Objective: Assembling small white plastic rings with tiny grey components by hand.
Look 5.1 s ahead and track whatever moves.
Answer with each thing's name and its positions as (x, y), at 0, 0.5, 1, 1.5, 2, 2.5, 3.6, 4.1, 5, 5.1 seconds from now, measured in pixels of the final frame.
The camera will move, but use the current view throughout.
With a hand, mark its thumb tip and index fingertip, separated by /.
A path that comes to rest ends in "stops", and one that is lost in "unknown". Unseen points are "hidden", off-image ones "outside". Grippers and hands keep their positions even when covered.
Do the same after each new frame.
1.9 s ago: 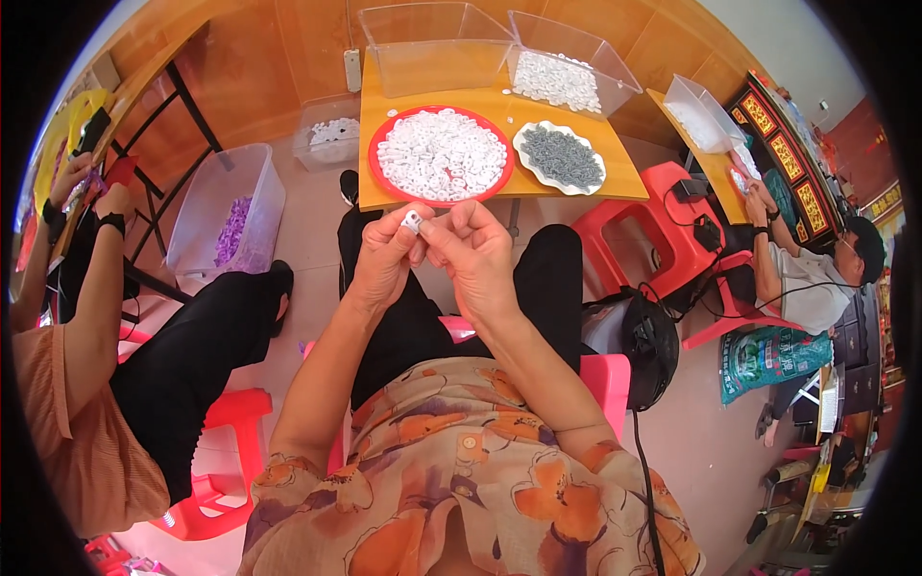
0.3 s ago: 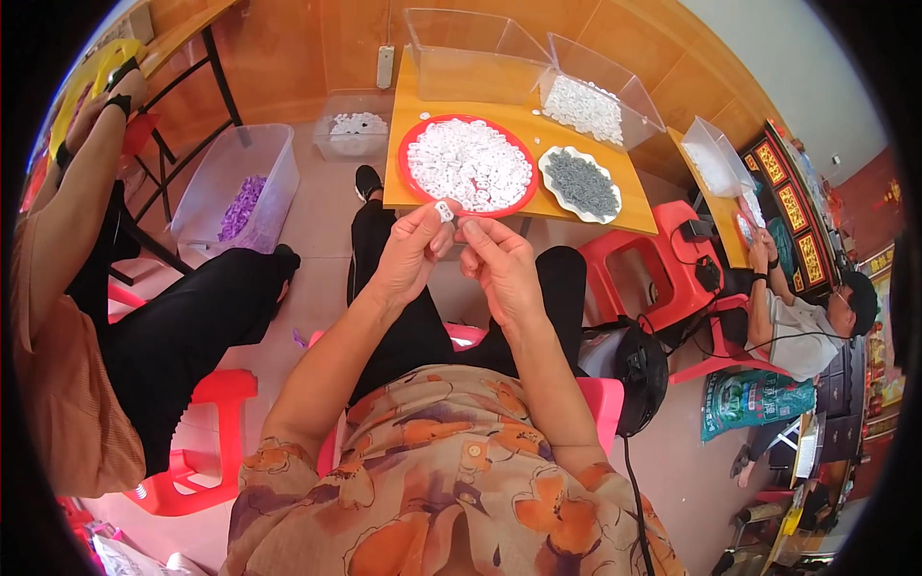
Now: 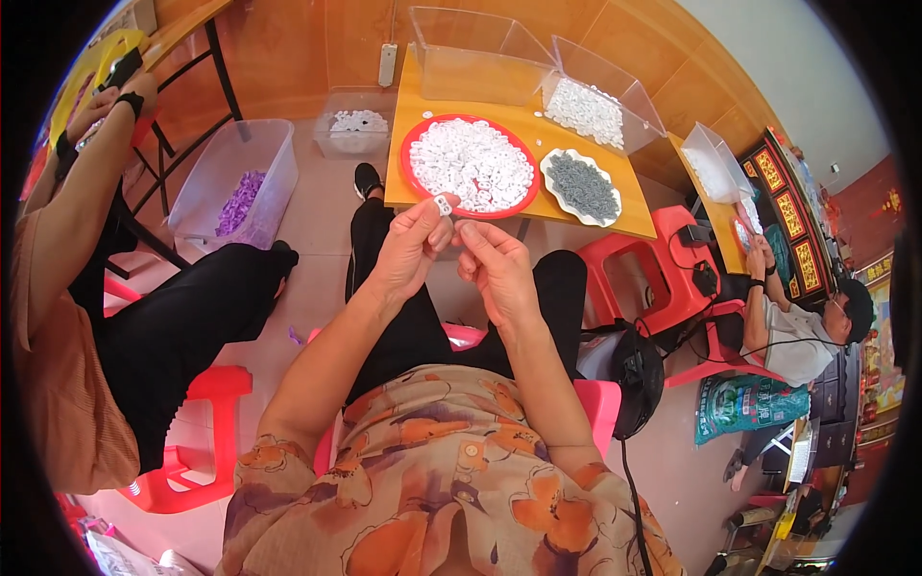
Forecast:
small white plastic ring assembly: (442, 206) (465, 223) hidden hidden hidden hidden hidden hidden hidden hidden
small white plastic ring: hidden hidden hidden hidden hidden hidden hidden (479, 278) (466, 258) (469, 257)
left hand: (433, 215)/(456, 211) (458, 230)/(478, 231) (434, 223)/(445, 237) (436, 232)/(446, 238) (437, 237)/(448, 238) (461, 219)/(460, 214) (486, 187)/(483, 181) (475, 290)/(469, 287) (469, 271)/(472, 266) (469, 271)/(473, 266)

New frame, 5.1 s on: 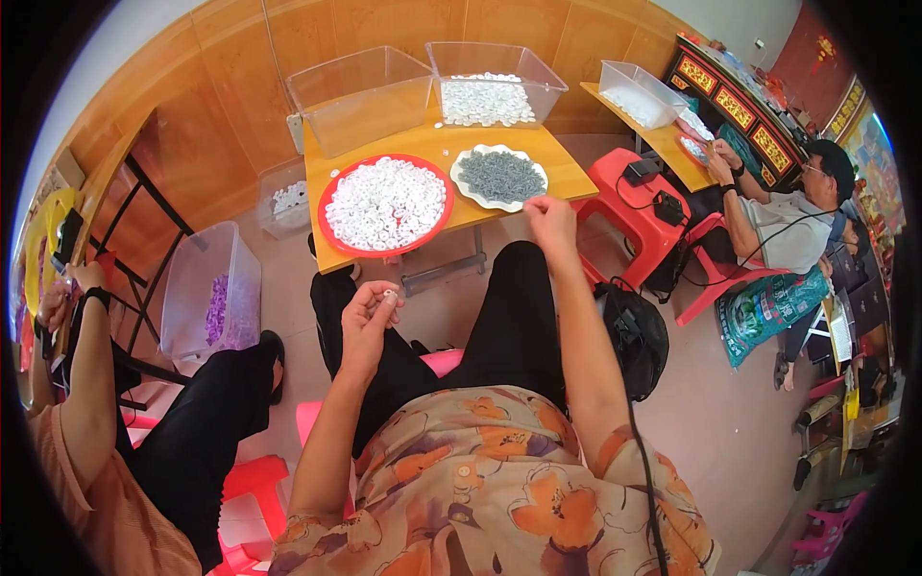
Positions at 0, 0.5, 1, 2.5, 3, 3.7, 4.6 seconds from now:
right hand: (526, 217)/(528, 216) (522, 186)/(520, 183) (524, 186)/(524, 184) (399, 298)/(399, 296) (399, 299)/(400, 296) stops

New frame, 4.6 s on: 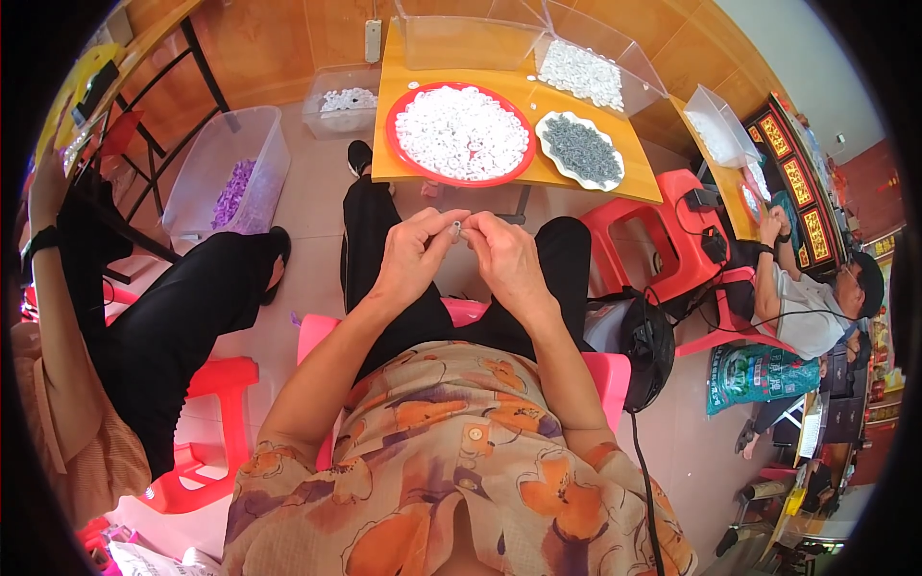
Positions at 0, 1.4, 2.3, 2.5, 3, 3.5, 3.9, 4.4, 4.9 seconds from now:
small white plastic ring: (455, 228) (459, 226) (459, 226) (463, 229) (460, 228) (455, 230) (450, 218) (439, 209) (437, 209)
tiny grey pin: hidden hidden hidden hidden (463, 231) (458, 230) (458, 216) (448, 207) (445, 207)
left hand: (452, 242)/(463, 226) (452, 242)/(464, 225) (457, 245)/(466, 213) (460, 248)/(469, 212) (459, 246)/(466, 202) (451, 249)/(460, 196) (451, 234)/(442, 187) (441, 225)/(433, 186) (439, 223)/(432, 186)
right hand: (471, 243)/(473, 240) (471, 243)/(475, 240) (481, 240)/(476, 237) (482, 243)/(479, 242) (475, 241)/(469, 239) (469, 243)/(466, 244) (480, 208)/(475, 211) (486, 158)/(483, 153) (484, 153)/(489, 151)

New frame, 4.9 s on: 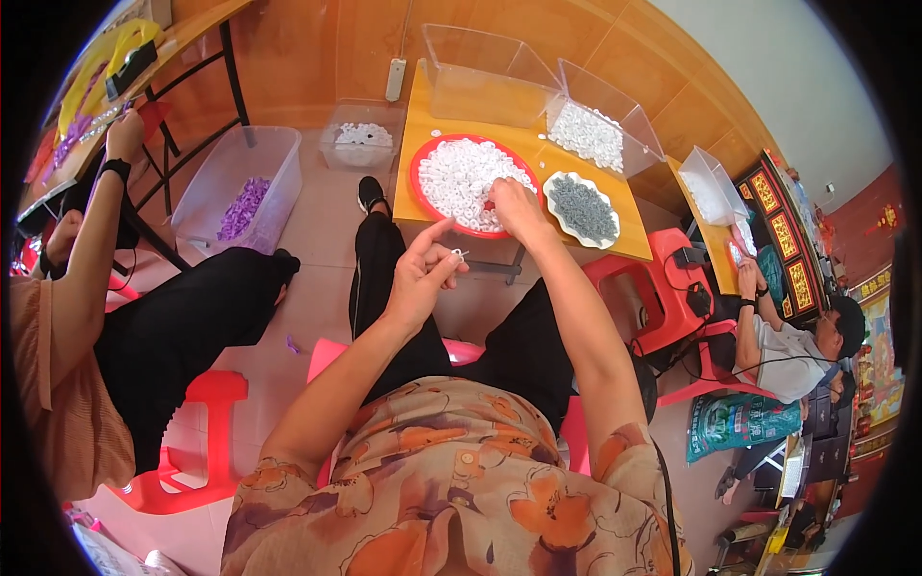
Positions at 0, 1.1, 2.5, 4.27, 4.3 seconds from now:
left hand: (458, 267)/(454, 234) (449, 261)/(459, 252) (462, 273)/(467, 253) (460, 281)/(474, 273) (457, 281)/(473, 273)
right hand: (495, 206)/(499, 205) (481, 265)/(475, 250) (479, 273)/(478, 258) (472, 279)/(466, 295) (470, 279)/(464, 293)

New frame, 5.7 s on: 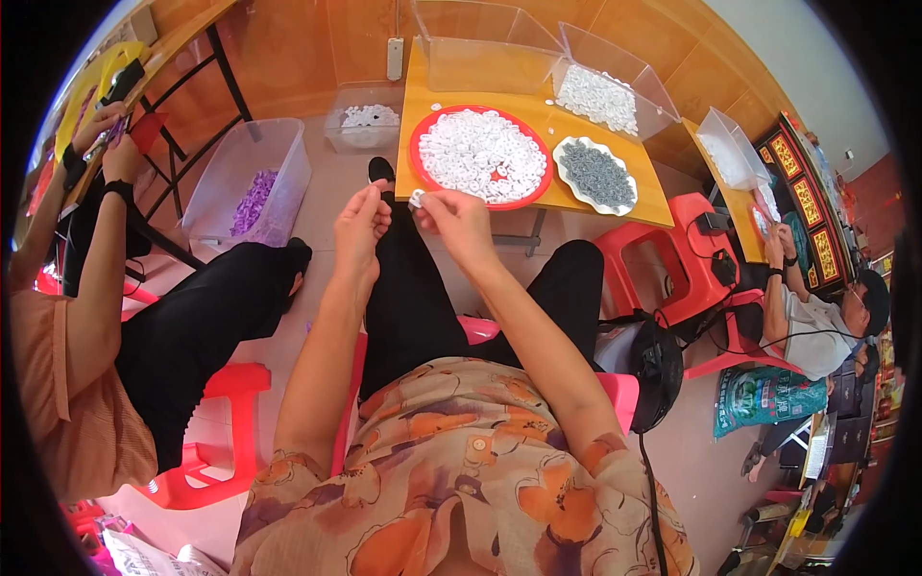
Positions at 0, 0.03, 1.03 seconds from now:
left hand: (378, 200)/(389, 196) (379, 201)/(389, 196) (412, 188)/(413, 190)
right hand: (430, 209)/(422, 218) (428, 207)/(423, 215) (416, 195)/(420, 201)

